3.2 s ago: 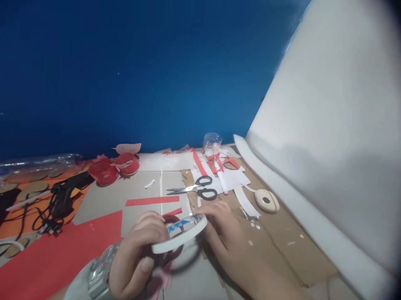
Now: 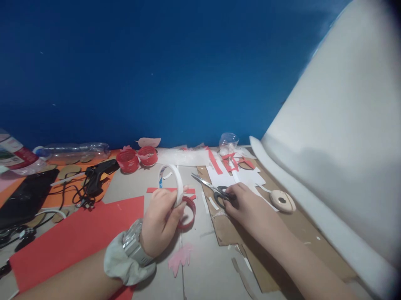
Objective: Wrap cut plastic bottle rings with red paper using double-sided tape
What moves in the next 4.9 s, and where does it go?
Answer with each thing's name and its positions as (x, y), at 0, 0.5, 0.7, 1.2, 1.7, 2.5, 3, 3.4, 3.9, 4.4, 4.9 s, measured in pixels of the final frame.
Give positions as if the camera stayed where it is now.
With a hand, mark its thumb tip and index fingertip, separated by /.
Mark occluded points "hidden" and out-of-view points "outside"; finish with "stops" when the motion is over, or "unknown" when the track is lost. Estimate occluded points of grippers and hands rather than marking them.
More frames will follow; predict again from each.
white double-sided tape roll: (171, 186) (166, 183) (167, 182) (174, 178) (179, 180) (184, 186) (186, 190) (186, 186) (173, 179) stops
black-handled scissors: (215, 190) (216, 191) (220, 181) (211, 203) (208, 202) (205, 211) (205, 210) (207, 207) (207, 208) (207, 201) (206, 201)
left hand: (180, 203)/(190, 190) (171, 196)/(177, 179) (171, 194)/(184, 194) (171, 191)/(182, 184) (177, 194)/(188, 190) (172, 195)/(184, 182) (177, 197)/(181, 178) (184, 191)/(187, 192) (176, 189)/(180, 189) stops
right hand: (226, 198)/(229, 198) (231, 197)/(232, 199) (230, 192)/(230, 188) (223, 210)/(220, 199) (222, 211)/(217, 200) (219, 214)/(212, 208) (220, 214)/(214, 207) (220, 213)/(215, 206) (224, 215)/(217, 204) (221, 214)/(217, 198) (219, 212)/(215, 200)

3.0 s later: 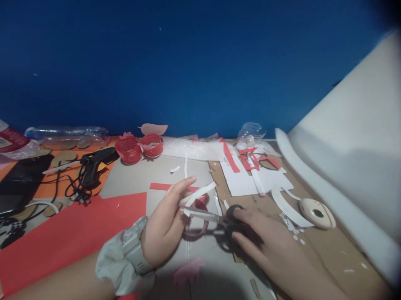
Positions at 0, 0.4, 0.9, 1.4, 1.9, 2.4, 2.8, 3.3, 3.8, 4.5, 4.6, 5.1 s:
white double-sided tape roll: (198, 195) (199, 190) (183, 180) (185, 179) stops
black-handled scissors: (221, 220) (222, 215) (223, 218) (223, 209) stops
left hand: (186, 202)/(193, 179) (196, 196)/(200, 197) (186, 194)/(191, 194) (182, 198)/(193, 194) (184, 197)/(191, 191) (186, 197)/(191, 190) (187, 197)/(193, 191) (187, 198)/(192, 191) (187, 197)/(191, 189) stops
right hand: (239, 226)/(230, 216) (238, 224)/(231, 213) (243, 227)/(236, 213) (239, 224)/(235, 205) (236, 221)/(231, 206) (235, 219)/(230, 207) (235, 220)/(229, 208) (235, 219)/(229, 209) stops

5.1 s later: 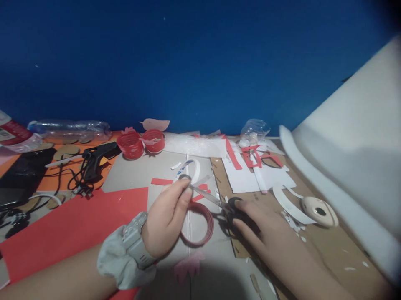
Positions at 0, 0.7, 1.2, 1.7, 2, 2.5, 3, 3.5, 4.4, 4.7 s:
black-handled scissors: (222, 205) (222, 206) (222, 205) (222, 205) (221, 206) (222, 205) (222, 206) (222, 206) (223, 206) (219, 214)
left hand: (189, 191)/(192, 183) (189, 190)/(193, 183) (188, 189)/(193, 183) (188, 191)/(193, 183) (189, 191)/(193, 184) (188, 191)/(194, 184) (190, 191)/(193, 183) (189, 191)/(194, 184) (189, 191)/(196, 190) (189, 190)/(196, 192)
right hand: (237, 215)/(231, 207) (236, 216)/(228, 208) (237, 216)/(229, 209) (237, 216)/(230, 209) (236, 217)/(230, 208) (236, 217)/(230, 208) (235, 217)/(230, 207) (235, 216)/(230, 206) (237, 217)/(231, 207) (236, 223)/(228, 213)

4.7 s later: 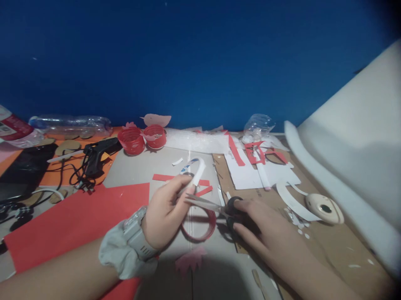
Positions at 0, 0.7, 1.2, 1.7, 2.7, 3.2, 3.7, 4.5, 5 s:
white double-sided tape roll: (192, 175) (185, 168) (189, 173) (203, 194) (205, 177) (223, 164) (233, 161) (230, 162) (228, 156)
black-handled scissors: (221, 210) (242, 176) (246, 182) (252, 178) stops
small piece of white tape: hidden hidden hidden hidden (298, 209) (268, 202) (279, 197) (269, 187) (271, 181)
left hand: (192, 185)/(198, 188) (183, 176)/(190, 177) (183, 185)/(194, 181) (209, 224)/(225, 211) (203, 208)/(223, 194) (218, 194)/(231, 178) (227, 189)/(240, 175) (231, 184)/(237, 177) (227, 179)/(239, 171)
right hand: (239, 219)/(231, 209) (251, 191)/(254, 177) (261, 187)/(257, 181) (231, 228)/(238, 219) (301, 222)/(276, 218) (280, 220)/(262, 216) (292, 207)/(273, 209) (276, 200)/(259, 197) (276, 196)/(258, 194)

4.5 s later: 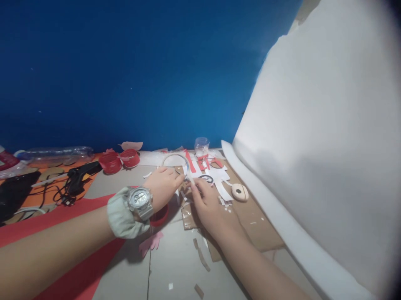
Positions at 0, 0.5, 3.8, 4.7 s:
white double-sided tape roll: (175, 168) (174, 165) (94, 219) (82, 211)
small piece of white tape: (190, 178) (192, 175) (184, 182) (169, 183)
left hand: (176, 181)/(182, 178) (173, 179)/(183, 174) (109, 226)/(102, 218) (103, 217)/(104, 203)
right hand: (193, 185)/(187, 185) (194, 183)/(188, 184) (189, 189)/(185, 197) (174, 191)/(175, 209)

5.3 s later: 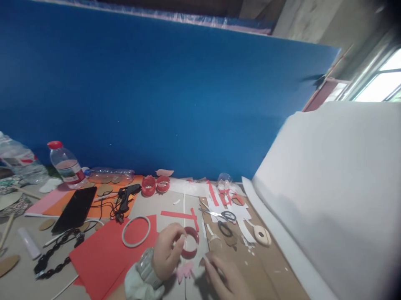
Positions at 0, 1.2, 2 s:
small piece of white tape: (204, 258) (192, 249) (208, 240)
left hand: (184, 234)/(186, 241) (186, 240)/(190, 245) (199, 260)/(194, 246)
right hand: (209, 259)/(202, 268) (201, 259)/(197, 248) (211, 243)/(209, 254)

